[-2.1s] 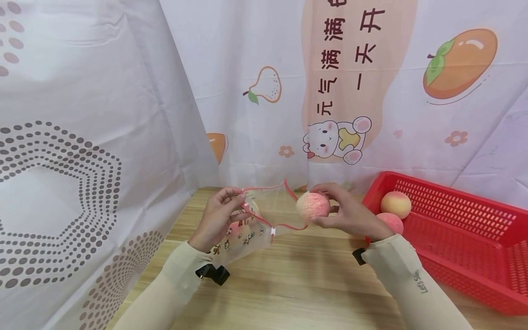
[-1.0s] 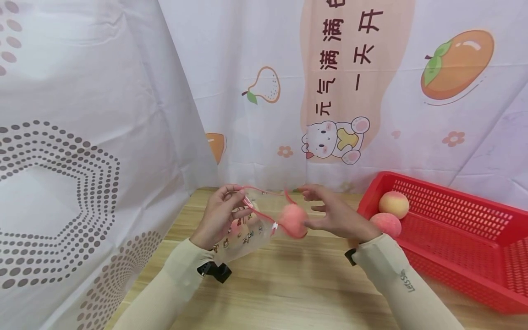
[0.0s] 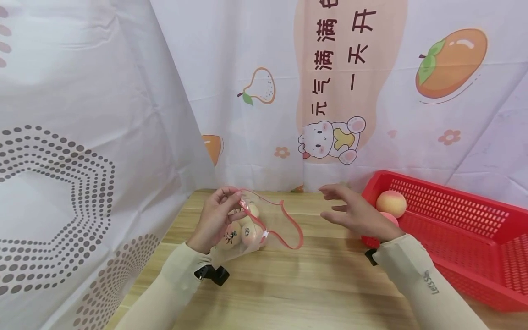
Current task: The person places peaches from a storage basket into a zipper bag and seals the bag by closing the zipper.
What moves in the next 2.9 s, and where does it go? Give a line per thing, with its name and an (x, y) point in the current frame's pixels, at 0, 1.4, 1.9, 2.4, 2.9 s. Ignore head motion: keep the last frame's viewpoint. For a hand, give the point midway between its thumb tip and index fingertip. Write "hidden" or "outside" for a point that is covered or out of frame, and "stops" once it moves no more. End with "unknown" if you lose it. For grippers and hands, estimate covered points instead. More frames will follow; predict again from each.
right hand: (321, 205) (345, 195) (358, 187) (366, 181) (371, 177)

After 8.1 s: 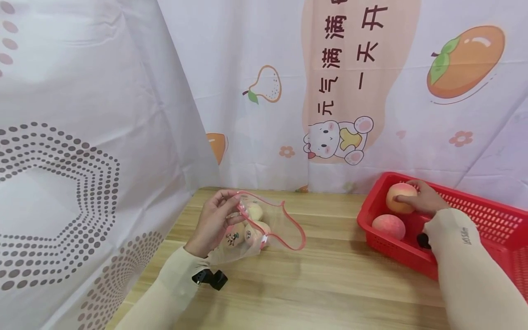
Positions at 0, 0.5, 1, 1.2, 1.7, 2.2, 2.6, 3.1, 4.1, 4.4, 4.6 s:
clear zipper bag with red zip: (256, 226) (255, 227) (256, 228) (256, 228) (260, 232) (261, 236) stops
yellow peach with red blush: hidden hidden (404, 191) (405, 190) (404, 187) (402, 187) (401, 187) (397, 187) (391, 185) (388, 190) (384, 194)
left hand: (236, 197) (234, 198) (235, 199) (236, 199) (243, 203) (245, 208) (248, 212) stops

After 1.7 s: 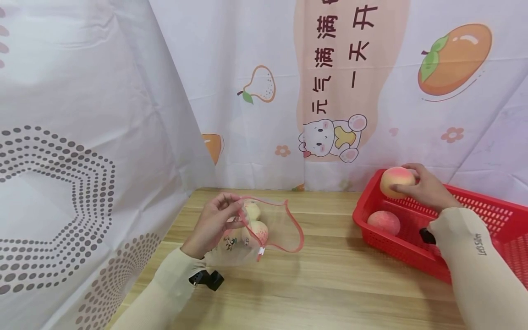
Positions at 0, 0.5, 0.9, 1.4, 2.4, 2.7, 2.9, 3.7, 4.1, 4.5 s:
yellow peach with red blush: (398, 183) (396, 183) (394, 183) (391, 183) (384, 182) (381, 186) (378, 190) (358, 198) (350, 205) (340, 212)
left hand: (239, 202) (241, 207) (244, 211) stops
right hand: (399, 177) (397, 178) (396, 178) (392, 178) (385, 178) (383, 182) (380, 186) (357, 197) (348, 203) (338, 210)

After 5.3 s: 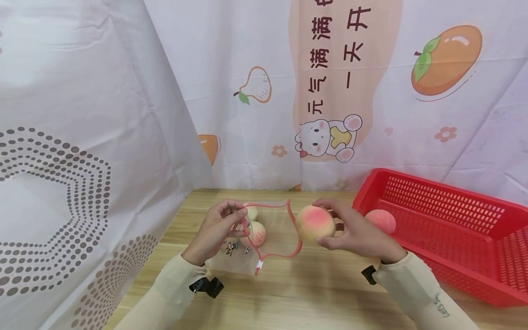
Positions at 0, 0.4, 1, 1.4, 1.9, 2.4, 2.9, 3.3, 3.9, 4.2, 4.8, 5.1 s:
clear zipper bag with red zip: (257, 237) (256, 237) (255, 237) (254, 237) (255, 234) (256, 238) (256, 240) (257, 242) (256, 247) stops
yellow peach with red blush: (315, 225) (307, 230) (296, 236) (266, 252) stops
left hand: (243, 212) (244, 212) (243, 210) (238, 203) (238, 201) (242, 208) (244, 211) (245, 214) (248, 223) (249, 226) stops
right hand: (314, 226) (305, 232) (294, 236) (297, 229) (316, 224) (340, 213) (361, 201) (368, 196) (381, 199) (385, 199) (379, 206) (378, 210)

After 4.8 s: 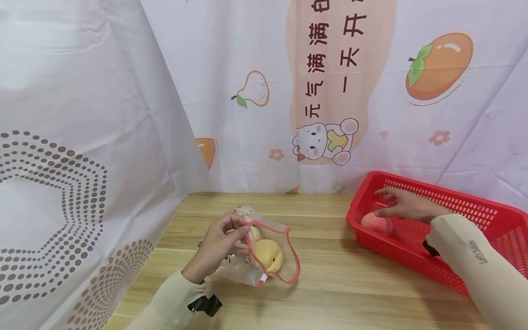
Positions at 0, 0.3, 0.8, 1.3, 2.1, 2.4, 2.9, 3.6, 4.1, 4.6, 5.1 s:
pink speckled peach: (377, 225) (377, 225) (375, 223) (373, 223) (378, 216) (378, 211) (381, 206) (369, 210) (360, 221) (344, 243) (331, 261)
left hand: (247, 230) (246, 230) (246, 230) (246, 230) (247, 230) (246, 231) (247, 233) (252, 241) stops
right hand: (376, 208) (375, 212) (374, 218) (371, 224) (374, 216) (374, 210) (377, 205) (366, 209) (354, 221) (337, 245) (323, 263)

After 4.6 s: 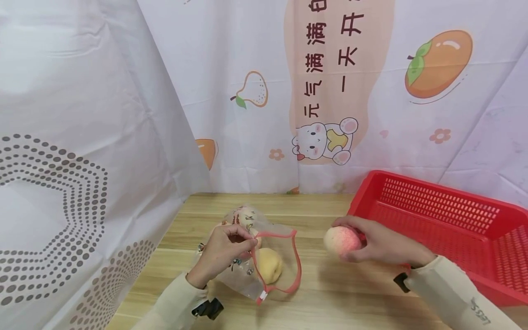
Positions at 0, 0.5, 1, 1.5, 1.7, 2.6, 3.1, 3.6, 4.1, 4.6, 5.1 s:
pink speckled peach: (342, 243) (329, 260) (315, 269) (308, 275) (305, 277) (295, 275) (289, 271) (290, 271) (281, 267) stops
left hand: (254, 245) (254, 243) (252, 242) (253, 242) (254, 242) (255, 243) (255, 242) (257, 242) (261, 242) (258, 248) (260, 276)
right hand: (336, 245) (322, 262) (307, 274) (301, 278) (297, 280) (289, 280) (289, 282) (297, 293) (289, 291) (303, 278) (307, 251)

